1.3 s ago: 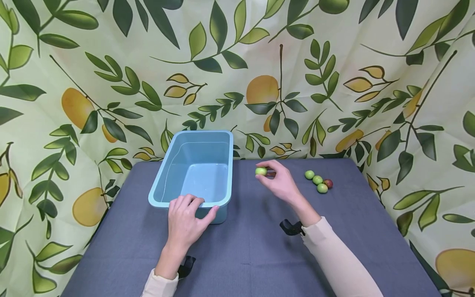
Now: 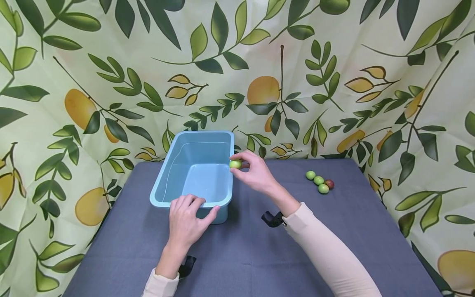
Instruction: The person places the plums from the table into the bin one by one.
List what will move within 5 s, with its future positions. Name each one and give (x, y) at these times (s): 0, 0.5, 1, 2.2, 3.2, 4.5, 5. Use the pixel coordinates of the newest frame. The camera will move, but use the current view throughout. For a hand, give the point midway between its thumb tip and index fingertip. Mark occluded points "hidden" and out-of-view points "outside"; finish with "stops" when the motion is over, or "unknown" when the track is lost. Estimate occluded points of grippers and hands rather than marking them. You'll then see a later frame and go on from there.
green plum: (235, 165) (227, 167) (222, 197) stops
right hand: (233, 165) (223, 168) (219, 169) (246, 174) (283, 176) (321, 183) (323, 187)

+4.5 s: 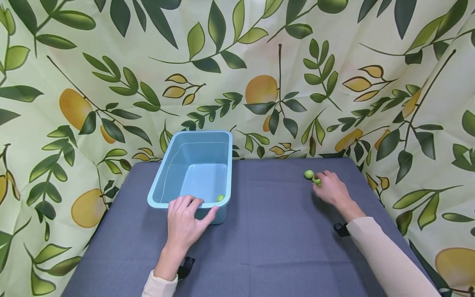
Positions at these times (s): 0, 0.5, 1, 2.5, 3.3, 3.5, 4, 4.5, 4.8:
green plum: hidden (321, 187) (321, 187) (315, 192) (304, 188) (300, 186) (290, 184) (283, 178) (279, 175)
right hand: (319, 182) (322, 187) (322, 190) (315, 191) (304, 187) (300, 187) (291, 185) (283, 179) (279, 176)

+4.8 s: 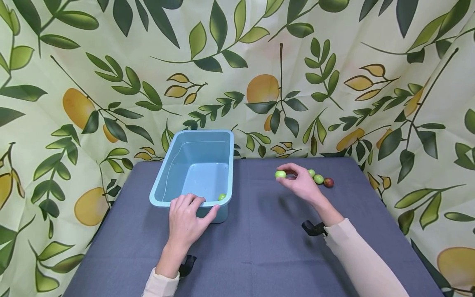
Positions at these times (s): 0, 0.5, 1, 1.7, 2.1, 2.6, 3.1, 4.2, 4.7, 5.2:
green plum: (281, 174) (271, 168) (260, 164) (241, 163) (232, 165) (222, 172) (223, 190) hidden hidden hidden
right hand: (280, 175) (270, 168) (260, 165) (240, 164) (230, 166) (219, 174) (217, 177) (248, 169) (264, 169) (282, 170)

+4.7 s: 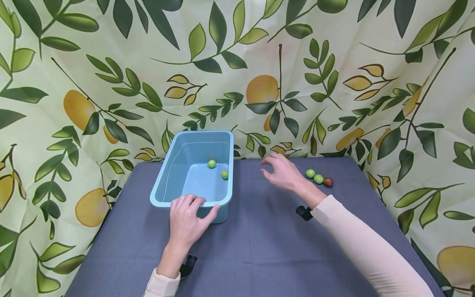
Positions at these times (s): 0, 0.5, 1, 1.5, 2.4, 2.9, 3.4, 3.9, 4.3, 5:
red plum: (328, 182) (328, 182) hidden hidden (327, 181) (326, 182) (327, 184) (324, 185) (319, 186) (306, 186)
right hand: (264, 169) (282, 170) (301, 170) (317, 171) (330, 181) (330, 184) (330, 189) (325, 188) (319, 189) (308, 186)

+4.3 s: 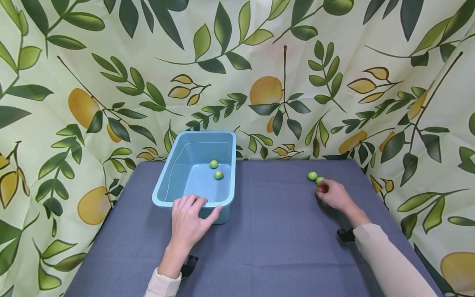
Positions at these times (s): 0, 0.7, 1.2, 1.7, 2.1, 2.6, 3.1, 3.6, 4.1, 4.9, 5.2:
red plum: (322, 188) (309, 188) (299, 186) (289, 182) (282, 177) (275, 171) (262, 167) (249, 169) (235, 169) (219, 172) (209, 197)
right hand: (322, 191) (311, 188) (301, 187) (290, 182) (284, 177) (277, 171) (263, 169) (249, 170) (233, 170) (216, 174) (217, 173)

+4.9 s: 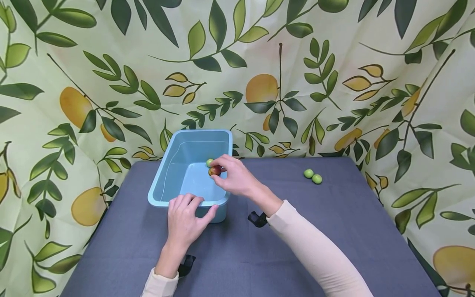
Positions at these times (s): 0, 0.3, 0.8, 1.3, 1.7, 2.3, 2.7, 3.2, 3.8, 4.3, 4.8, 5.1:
red plum: (215, 171) (206, 196) hidden hidden hidden hidden hidden hidden hidden hidden hidden hidden
green plum: (317, 178) (317, 178) (317, 178) (317, 178) (317, 178) (317, 178) (317, 178) (317, 178) (317, 178) (315, 179) (310, 181) (303, 180)
right hand: (212, 173) (213, 171) (228, 169) (244, 166) (258, 166) (282, 166) (298, 164) (312, 166) (319, 176) (317, 181) (311, 182) (304, 180)

